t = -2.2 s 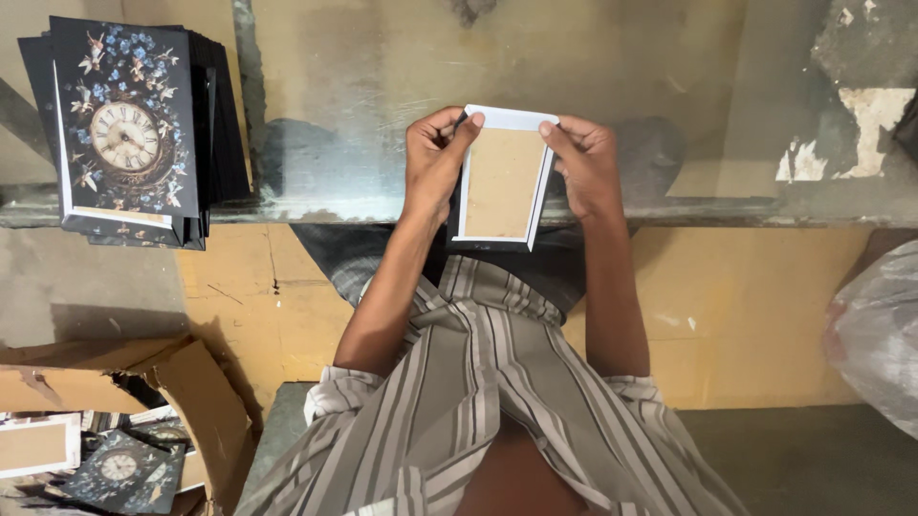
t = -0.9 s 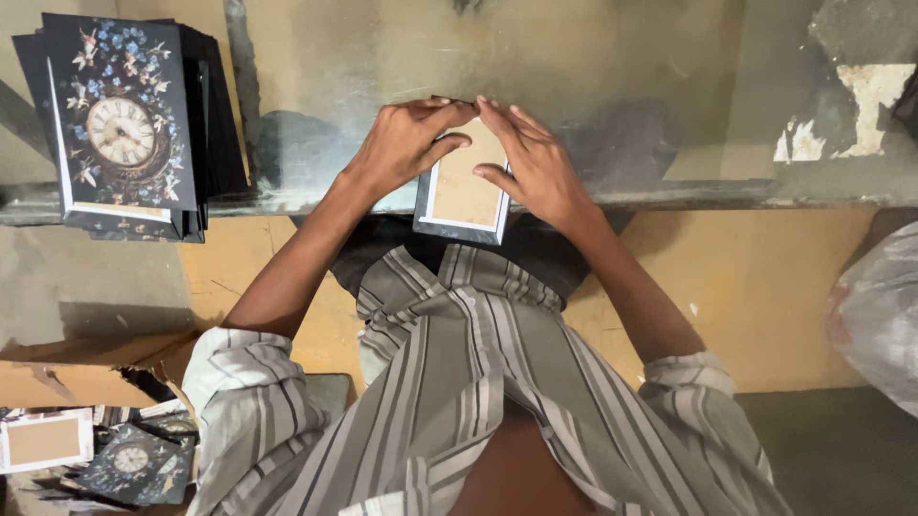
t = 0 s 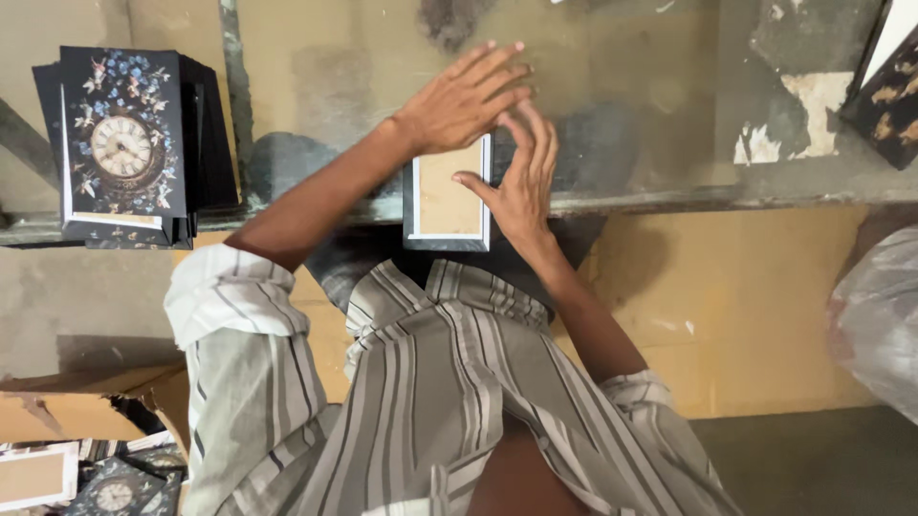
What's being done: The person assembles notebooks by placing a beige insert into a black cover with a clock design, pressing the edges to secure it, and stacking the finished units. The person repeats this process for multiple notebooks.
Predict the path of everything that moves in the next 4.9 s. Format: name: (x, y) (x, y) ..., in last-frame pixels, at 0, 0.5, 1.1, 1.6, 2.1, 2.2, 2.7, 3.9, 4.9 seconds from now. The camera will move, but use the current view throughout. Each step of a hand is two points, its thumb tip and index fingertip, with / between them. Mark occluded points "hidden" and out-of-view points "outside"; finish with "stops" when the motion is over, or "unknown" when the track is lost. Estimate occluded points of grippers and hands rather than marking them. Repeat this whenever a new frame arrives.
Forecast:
black clock-print cover with beige board: (449, 186) (444, 193) (389, 105) (137, 171) (120, 129) stops
left hand: (510, 112)/(532, 71) (538, 78)/(541, 51) (320, 109)/(324, 117) (75, 188)/(46, 198) (393, 156)/(386, 150) (427, 147)/(422, 140) (455, 151)/(448, 151) (463, 156)/(455, 160) (465, 160)/(457, 164)
right hand: (452, 178)/(509, 120) (452, 174)/(544, 103) (547, 187)/(659, 133) (631, 191)/(722, 156) (719, 178)/(801, 147) (729, 159)/(807, 128) outside outside outside

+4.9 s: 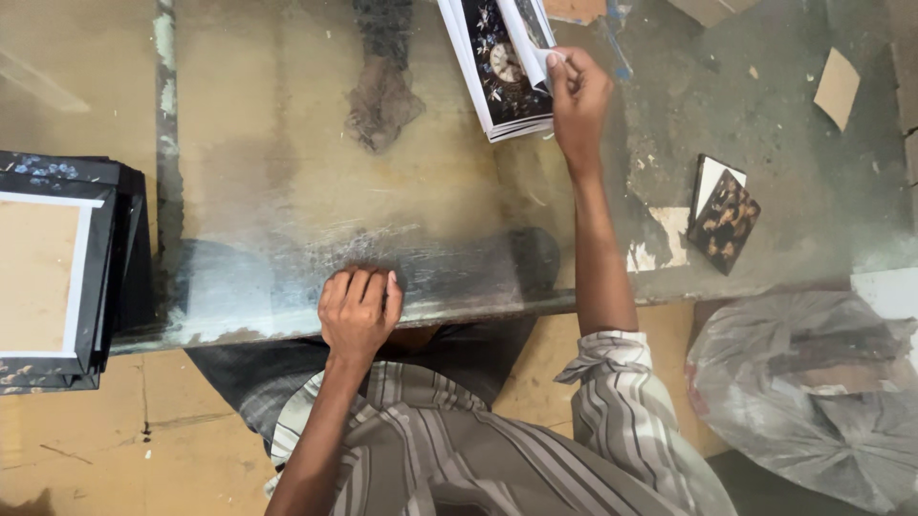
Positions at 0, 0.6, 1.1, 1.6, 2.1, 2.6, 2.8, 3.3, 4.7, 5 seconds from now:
black clock-print cover with beige board: (521, 36) (508, 36) (520, 31) (594, 151) (437, 314) (407, 244) (401, 241) (388, 238) (391, 240) (385, 249)
left hand: (391, 273)/(383, 276) (518, 169)/(524, 114) (498, 162)/(498, 124) (502, 154)/(479, 71) (412, 300)/(420, 279) (372, 227)/(390, 199) (367, 218)/(388, 188) (369, 236)/(379, 216) (353, 255)/(338, 267) (320, 233)/(314, 157)
right hand: (545, 60)/(539, 60) (522, 75)/(521, 75) (562, 49)/(560, 43) (644, 93)/(634, 101) (508, 297)/(487, 271) (444, 215)/(440, 194) (433, 211)/(428, 186) (400, 248)/(393, 218) (405, 273)/(472, 215) (449, 290)/(444, 278)

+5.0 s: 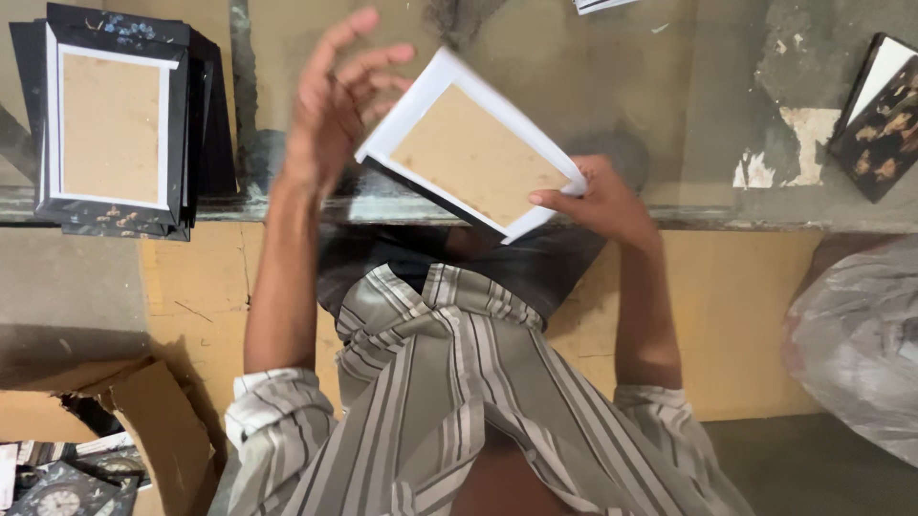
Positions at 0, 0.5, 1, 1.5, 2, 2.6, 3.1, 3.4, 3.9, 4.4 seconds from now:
black clock-print cover with beige board: (472, 151) (494, 148) (497, 154) (505, 157) (503, 162) (503, 174) (488, 177) (492, 182) (480, 188) (482, 186)
left hand: (391, 119)/(391, 31) (443, 141)/(482, 98) (464, 150)/(483, 120) (371, 129)/(371, 100) (470, 164)/(426, 179) (467, 90)/(484, 129) (476, 96)/(477, 123) (487, 107)/(492, 105) (477, 147)/(487, 125) (501, 26)/(486, 34)
right hand: (535, 202)/(532, 189) (547, 148)/(538, 108) (512, 164)/(512, 125) (538, 165)/(610, 120) (552, 165)/(609, 127) (570, 112)/(543, 123) (548, 122)/(535, 121) (542, 131)/(535, 117) (511, 145)/(524, 108) (496, 172)/(503, 130)

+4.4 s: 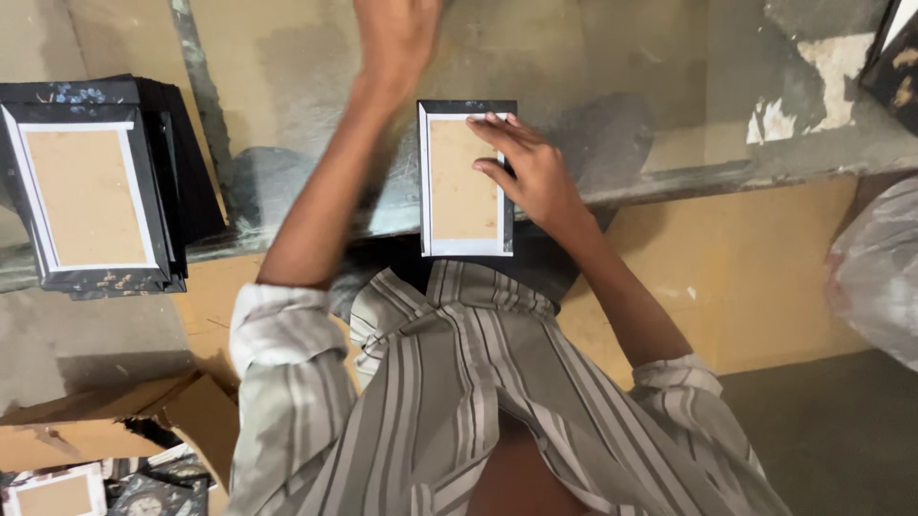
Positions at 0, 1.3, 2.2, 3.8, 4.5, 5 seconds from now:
black clock-print cover with beige board: (466, 179) (460, 200) (501, 142) (461, 174) (463, 184) (455, 183)
left hand: outside/(449, 9) (489, 107)/(458, 94) (438, 95)/(473, 86) (424, 121)/(428, 76) (429, 107)/(438, 104) (490, 79)/(506, 38)
right hand: (475, 166)/(476, 120) (451, 238)/(535, 136) (590, 90)/(548, 104) (493, 119)/(494, 107) (467, 193)/(466, 115) (464, 185)/(482, 139)

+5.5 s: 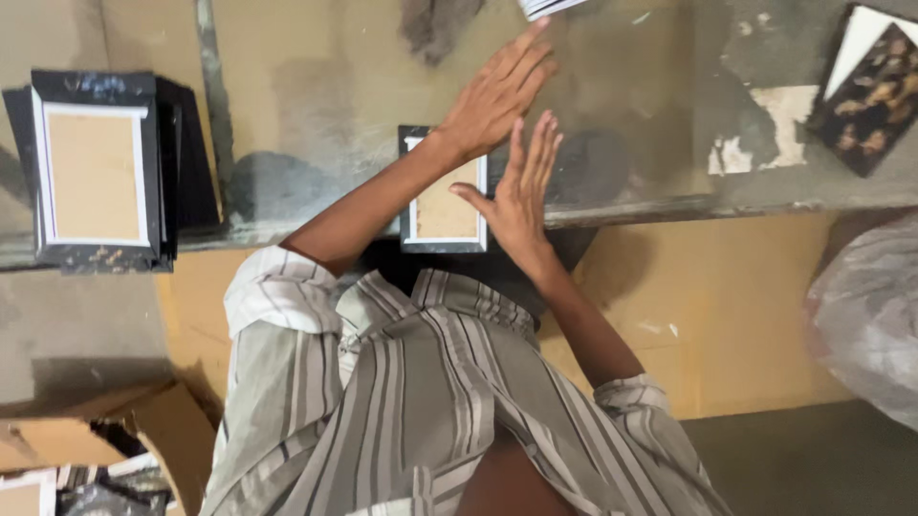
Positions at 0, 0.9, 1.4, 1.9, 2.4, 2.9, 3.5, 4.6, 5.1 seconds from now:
black clock-print cover with beige board: (445, 192) outside (63, 168) stops
black clock-print cover with beige board: hidden outside outside outside outside (490, 200) (426, 185) (420, 153) (417, 155)
left hand: (533, 79)/(553, 34) outside (249, 281)/(183, 230) (369, 175)/(365, 163) (368, 177)/(368, 173) (460, 185)/(497, 116) (399, 171)/(425, 138) (330, 140)/(325, 138) (410, 138)/(381, 151)
right hand: (448, 176)/(523, 108) (475, 184)/(552, 132) (502, 157)/(545, 102) outside outside (597, 130)/(607, 130) (483, 151)/(483, 130) (495, 167)/(546, 99) (452, 184)/(532, 107)

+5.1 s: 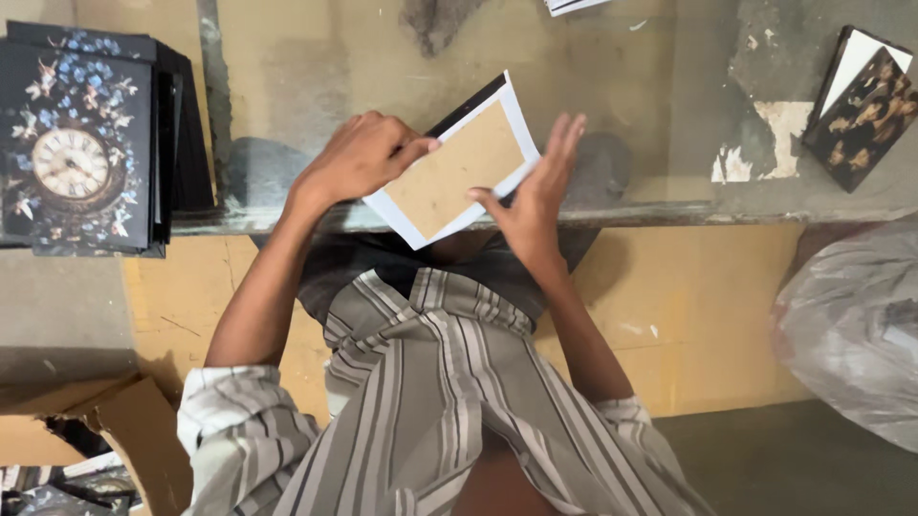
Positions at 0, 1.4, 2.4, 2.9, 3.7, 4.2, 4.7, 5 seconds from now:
black clock-print cover with beige board: (453, 165) (485, 175) (506, 149) (510, 166) (497, 177) (490, 180) (479, 192) (479, 199)
left hand: (429, 145)/(397, 156) (441, 173)/(450, 150) (450, 148)/(451, 169) (463, 139)/(482, 141) (455, 99)/(472, 127) (470, 114)/(475, 115) (451, 121)/(462, 115) (461, 151)/(459, 112)
right hand: (469, 193)/(551, 123) (470, 199)/(477, 144) (492, 204)/(581, 136) (536, 168)/(579, 129) (547, 117)/(529, 122) (532, 122)/(521, 122) (521, 143)/(517, 113) (511, 152)/(509, 139)

